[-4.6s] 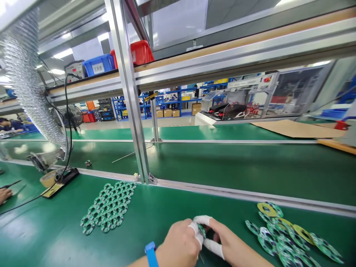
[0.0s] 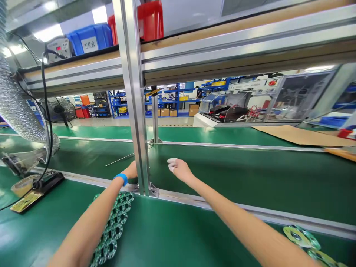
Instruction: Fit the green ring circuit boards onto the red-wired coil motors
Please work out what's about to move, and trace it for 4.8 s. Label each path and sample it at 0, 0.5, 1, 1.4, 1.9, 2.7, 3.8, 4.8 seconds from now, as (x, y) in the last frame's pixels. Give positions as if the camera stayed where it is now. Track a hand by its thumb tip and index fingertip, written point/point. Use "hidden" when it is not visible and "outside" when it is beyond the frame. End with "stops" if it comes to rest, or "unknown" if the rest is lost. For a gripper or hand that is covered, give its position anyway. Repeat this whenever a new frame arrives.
green ring circuit board: hidden outside outside outside outside outside outside (282, 261)
left hand: (146, 163)/(146, 162) outside unknown
right hand: (169, 166)/(166, 163) outside outside outside outside/(238, 264) outside outside outside/(269, 253)

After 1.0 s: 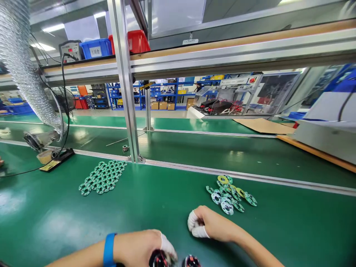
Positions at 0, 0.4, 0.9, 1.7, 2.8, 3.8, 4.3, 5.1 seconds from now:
red-wired coil motor: (159, 260) (180, 199) (179, 198) (177, 197) (177, 198) (181, 204) stops
green ring circuit board: (210, 190) (210, 190) (210, 190) (210, 190) (210, 190) (207, 184) (185, 189) (184, 197)
left hand: outside/(178, 265) (181, 211)/(181, 180) (181, 212)/(182, 182) (182, 210)/(186, 197) (182, 213)/(181, 198) (175, 193)/(181, 185) (181, 190)/(181, 198) (188, 222)/(178, 205)
right hand: (196, 235)/(195, 238) (187, 204)/(186, 196) (189, 207)/(185, 187) (183, 215)/(182, 221) (191, 213)/(196, 223) (207, 187)/(203, 183) (187, 192)/(186, 184) (188, 206)/(184, 201)

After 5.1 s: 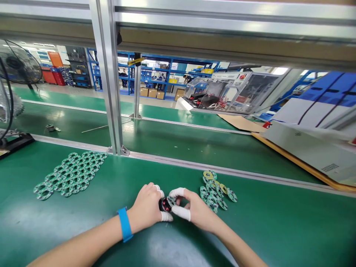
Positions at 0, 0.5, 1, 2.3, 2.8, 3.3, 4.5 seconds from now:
red-wired coil motor: (165, 205) (165, 205) (165, 207) (168, 180) (139, 143) stops
green ring circuit board: (172, 201) (168, 203) (167, 204) (169, 177) (139, 140) stops
left hand: (172, 222)/(162, 204) (171, 219)/(162, 203) (168, 216)/(161, 205) (168, 182)/(166, 177) (155, 181)/(161, 163) (168, 214)/(172, 180) (164, 212)/(172, 196)
right hand: (173, 208)/(170, 201) (171, 209)/(168, 199) (166, 209)/(163, 200) unknown

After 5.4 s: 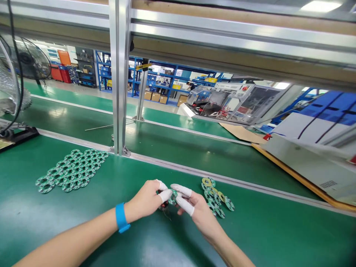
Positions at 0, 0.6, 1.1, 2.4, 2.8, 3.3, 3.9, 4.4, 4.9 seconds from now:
green ring circuit board: (172, 197) (169, 199) (164, 200) (165, 201) (165, 200) (166, 201) (165, 201) (168, 202) (165, 201)
left hand: (170, 192)/(168, 203) (167, 219)/(158, 201) (166, 214)/(158, 201) (166, 214)/(158, 203) (169, 216)/(158, 203) (168, 216)/(158, 204) (168, 218)/(160, 200) (166, 211)/(167, 213) (160, 206)/(169, 193)
right hand: (173, 199)/(168, 189) (168, 207)/(166, 195) (166, 206)/(162, 194) (165, 204)/(163, 194) (165, 203)/(161, 198) (165, 205)/(162, 203) (170, 205)/(164, 193) (167, 208)/(162, 195) (176, 195)/(172, 190)

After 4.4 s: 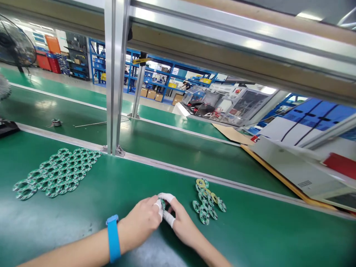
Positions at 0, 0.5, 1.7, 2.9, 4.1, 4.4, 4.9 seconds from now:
red-wired coil motor: (163, 208) (159, 205) (160, 209) hidden (126, 144) stops
green ring circuit board: (163, 204) (160, 203) (161, 206) hidden (126, 141) stops
left hand: (160, 213)/(161, 215) (155, 209)/(164, 195) (168, 218)/(162, 211) unknown
right hand: (162, 211)/(156, 197) (171, 197)/(168, 191) (166, 202)/(166, 209) unknown

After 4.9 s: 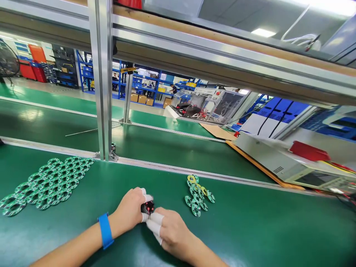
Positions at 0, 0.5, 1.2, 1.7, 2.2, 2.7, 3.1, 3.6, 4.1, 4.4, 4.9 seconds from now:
green ring circuit board: (188, 201) (188, 201) (158, 197) (155, 204) (152, 207) (150, 208) (151, 208) (151, 208) (151, 208) (150, 206) (151, 209)
left hand: (146, 214)/(151, 205) (149, 225)/(148, 206) (155, 198)/(152, 210) (149, 220)/(143, 210) (148, 218)/(142, 211) (147, 218)/(142, 211) (146, 218)/(142, 211) (149, 219)/(142, 211) stops
right hand: (152, 225)/(148, 231) (191, 196)/(182, 189) (156, 203)/(153, 192) (152, 209)/(152, 203) (150, 211)/(150, 201) (149, 212)/(149, 201) (148, 211)/(150, 201) (149, 211)/(149, 201) (149, 211)/(149, 202) (148, 210)/(147, 200) (147, 212)/(147, 209)

